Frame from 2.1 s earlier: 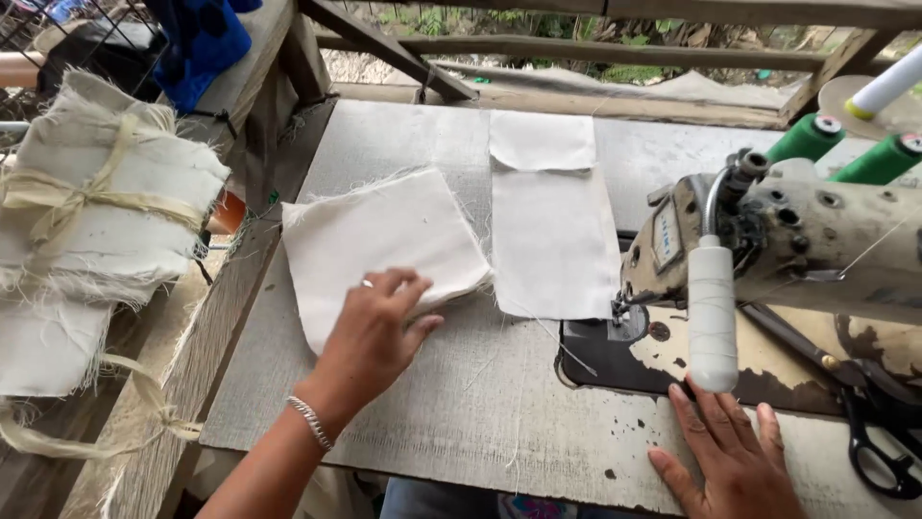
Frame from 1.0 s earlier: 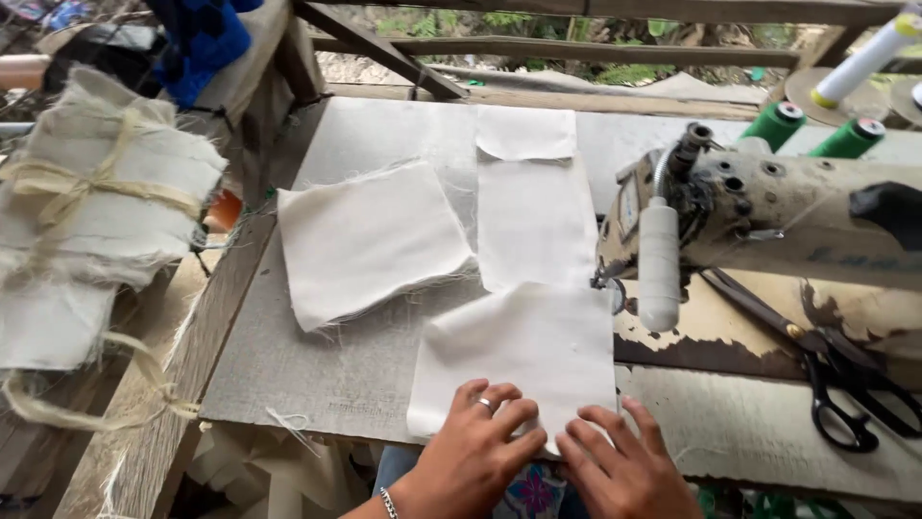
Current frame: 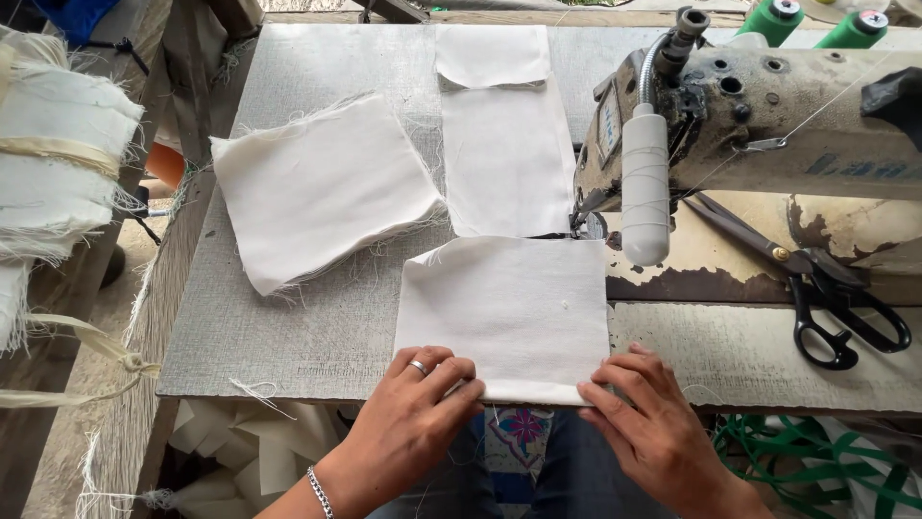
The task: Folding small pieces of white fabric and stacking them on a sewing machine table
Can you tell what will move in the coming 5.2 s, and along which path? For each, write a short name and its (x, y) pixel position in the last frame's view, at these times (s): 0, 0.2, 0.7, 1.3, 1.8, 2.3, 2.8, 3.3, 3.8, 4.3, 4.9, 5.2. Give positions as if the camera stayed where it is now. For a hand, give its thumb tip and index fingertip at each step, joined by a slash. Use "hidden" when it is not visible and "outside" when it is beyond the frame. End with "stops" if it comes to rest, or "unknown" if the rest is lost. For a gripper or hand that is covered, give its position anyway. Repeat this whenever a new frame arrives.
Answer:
white fabric piece: (504, 317) (504, 319) (503, 317) (464, 327) (499, 363) (522, 338) (520, 321) (514, 309) (510, 306) (510, 306) (519, 286) (514, 214)
left hand: (477, 397)/(478, 387) (464, 398)/(479, 392) (447, 392)/(469, 382) (518, 392)/(501, 400) (553, 378)/(572, 331) (572, 344)/(588, 283) (568, 327)/(578, 277) (562, 350)/(583, 309) (556, 376)/(587, 350) (548, 392)/(579, 383) (553, 409)/(582, 388) (551, 331)/(584, 310)
right hand: (583, 411)/(582, 385) (582, 410)/(588, 400) (601, 395)/(613, 395) (571, 317)/(629, 290) (586, 283)/(594, 270) (586, 277)/(581, 247) (610, 267)/(606, 267) (562, 400)/(602, 364) (594, 411)/(590, 412) (593, 419)/(584, 397) (577, 416)/(588, 381) (579, 352)/(586, 309)

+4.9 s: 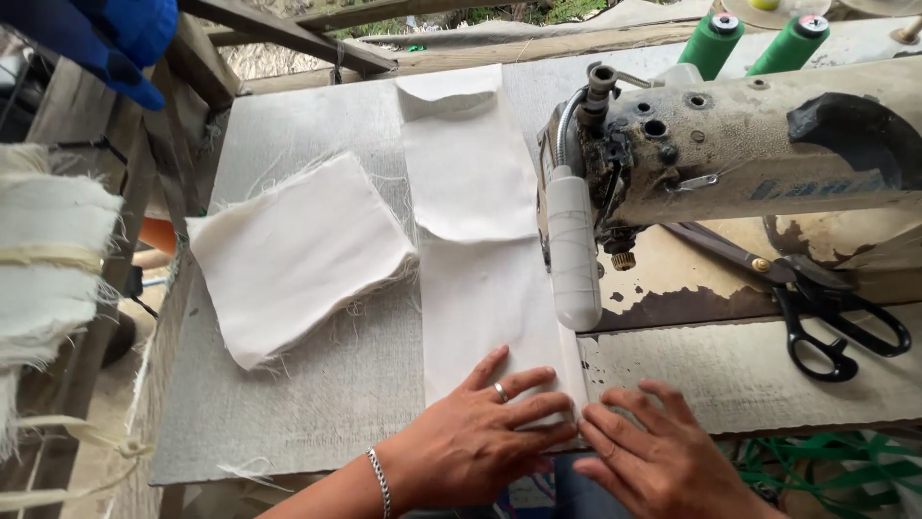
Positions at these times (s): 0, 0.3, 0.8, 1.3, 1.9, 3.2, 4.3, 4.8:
white fabric piece: (497, 334) (486, 260) (483, 192) (474, 197) stops
white fabric piece: (300, 257) (300, 257) (300, 257) (307, 243) (311, 239) (463, 347) (460, 353) (457, 403)
left hand: (544, 462)/(573, 434) (536, 376)/(568, 350) (528, 308)/(544, 265) (349, 305)/(345, 298) (336, 276)/(322, 277) (436, 453)/(432, 432) (405, 440)/(430, 428) (501, 447)/(502, 438)
right hand: (572, 464)/(580, 425) (569, 393)/(570, 348) (569, 327)/(585, 304) (573, 316)/(578, 280) (574, 310)/(573, 278) (536, 440)/(527, 408) (548, 405)/(556, 402) (550, 343)/(584, 317)

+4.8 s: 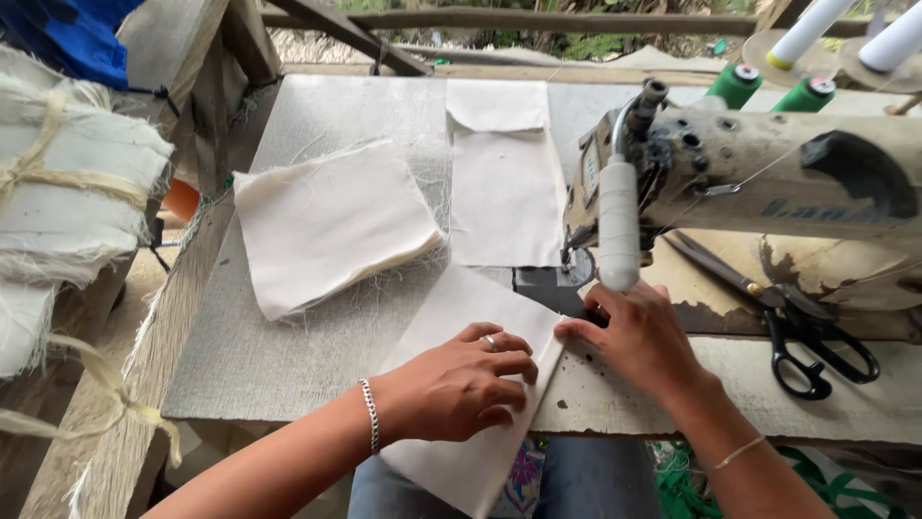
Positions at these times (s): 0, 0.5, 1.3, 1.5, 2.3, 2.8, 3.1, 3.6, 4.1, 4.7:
white fabric piece: (464, 382) (478, 392) (518, 368) (517, 361) (510, 354) (508, 349) (513, 346) (520, 312) (513, 202) (504, 200)
left hand: (510, 418)/(511, 410) (532, 421)/(566, 369) (572, 358)/(579, 314) (571, 350)/(575, 308) (556, 392)/(581, 370) (549, 470)/(577, 420) (538, 483)/(581, 438) (551, 429)/(580, 387) (544, 322)/(565, 277) (377, 271)/(367, 263)
right hand: (558, 335)/(592, 316) (566, 367)/(569, 332) (579, 318)/(589, 313) (578, 316)/(596, 321) (578, 433)/(582, 446) (587, 455)/(583, 439) (599, 473)/(580, 450) (578, 421)/(577, 392) (566, 345)/(582, 310) (572, 341)/(576, 297)

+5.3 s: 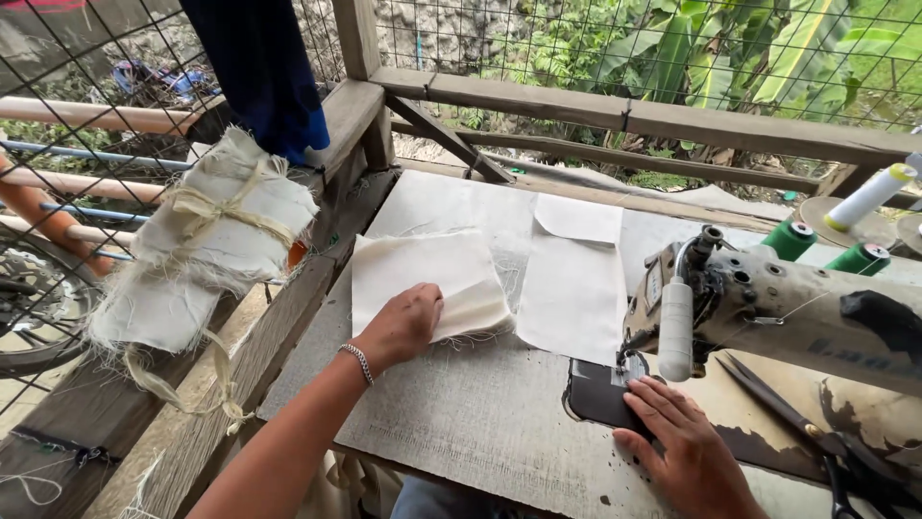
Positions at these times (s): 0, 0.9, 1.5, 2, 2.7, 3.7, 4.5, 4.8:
white fabric piece: (428, 280) (530, 411) (532, 411) (530, 411) (519, 411) (557, 451) (554, 425) (558, 426)
left hand: (441, 299)/(436, 319) (480, 456)/(502, 441) (495, 481)/(494, 462) (457, 465)/(484, 458) (496, 493)/(494, 497) (619, 456)/(624, 413) (622, 434)/(616, 400) (621, 436)/(619, 399)
right hand: (621, 434)/(626, 394) (581, 493)/(572, 463) (594, 499)/(589, 475) (614, 497)/(603, 481) (608, 460)/(641, 455) (620, 400)/(618, 382) (609, 488)/(635, 464) outside

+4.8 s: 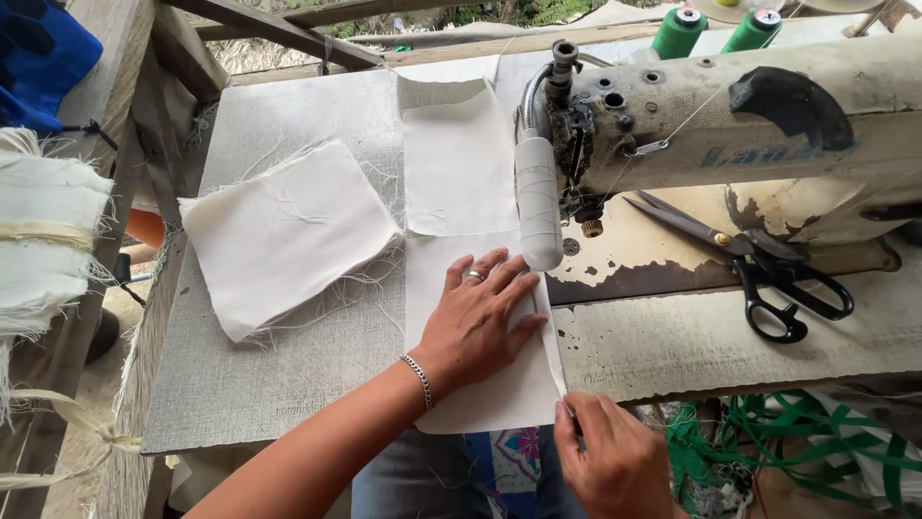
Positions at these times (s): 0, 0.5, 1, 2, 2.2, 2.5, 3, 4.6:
white fabric piece: (480, 332) (475, 328) (479, 324) (461, 175) stops
white fabric piece: (288, 236) (288, 236) (288, 236) (288, 236) (288, 236) (289, 228) (284, 228) (431, 329)
left hand: (542, 320)/(533, 282) (531, 397)/(549, 383) (537, 449)/(556, 411) (513, 281)/(522, 244) (456, 256)/(470, 232) (339, 288)/(327, 276) (322, 275)/(313, 288) (457, 457)/(452, 451)
right hand: (558, 407)/(566, 410) (564, 425)/(560, 400) (578, 428)/(557, 412) (539, 303)/(545, 254) (538, 299)/(544, 256) (542, 299)/(546, 264) (542, 300)/(539, 257) (502, 383)/(501, 385)

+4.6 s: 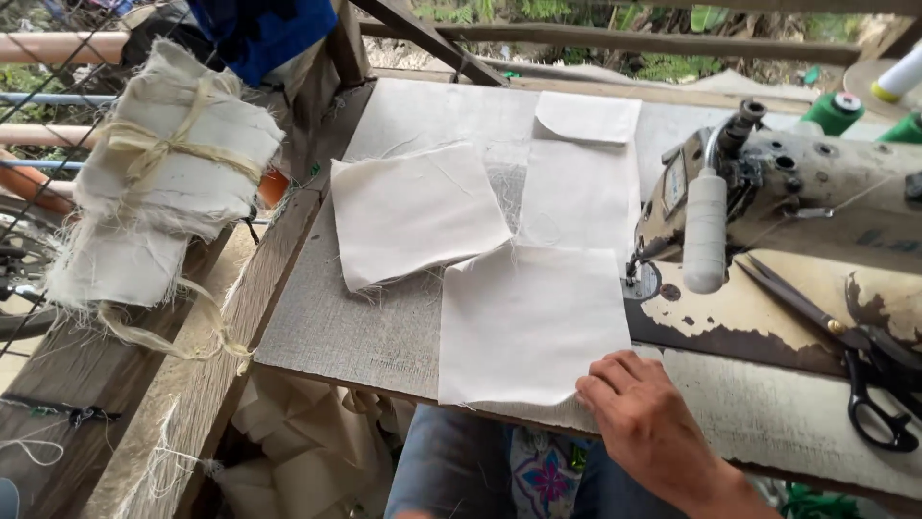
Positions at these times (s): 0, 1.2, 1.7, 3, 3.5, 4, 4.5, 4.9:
white fabric piece: (530, 326) (560, 385) (536, 326) (531, 338) (538, 337) (538, 334) (528, 337) (537, 377)
left hand: (503, 458)/(499, 451) outside (496, 316)/(508, 278) (527, 425)/(549, 405) (538, 419)/(529, 407) (511, 410)/(518, 415) (509, 411)/(550, 395) (597, 395)/(600, 374)
right hand: (585, 394)/(583, 396) (608, 385)/(592, 377) (592, 386)/(588, 387) (599, 415)/(599, 410) (600, 417)/(602, 388) (621, 405)/(615, 392) (611, 391)/(631, 387) (660, 298)/(692, 312)

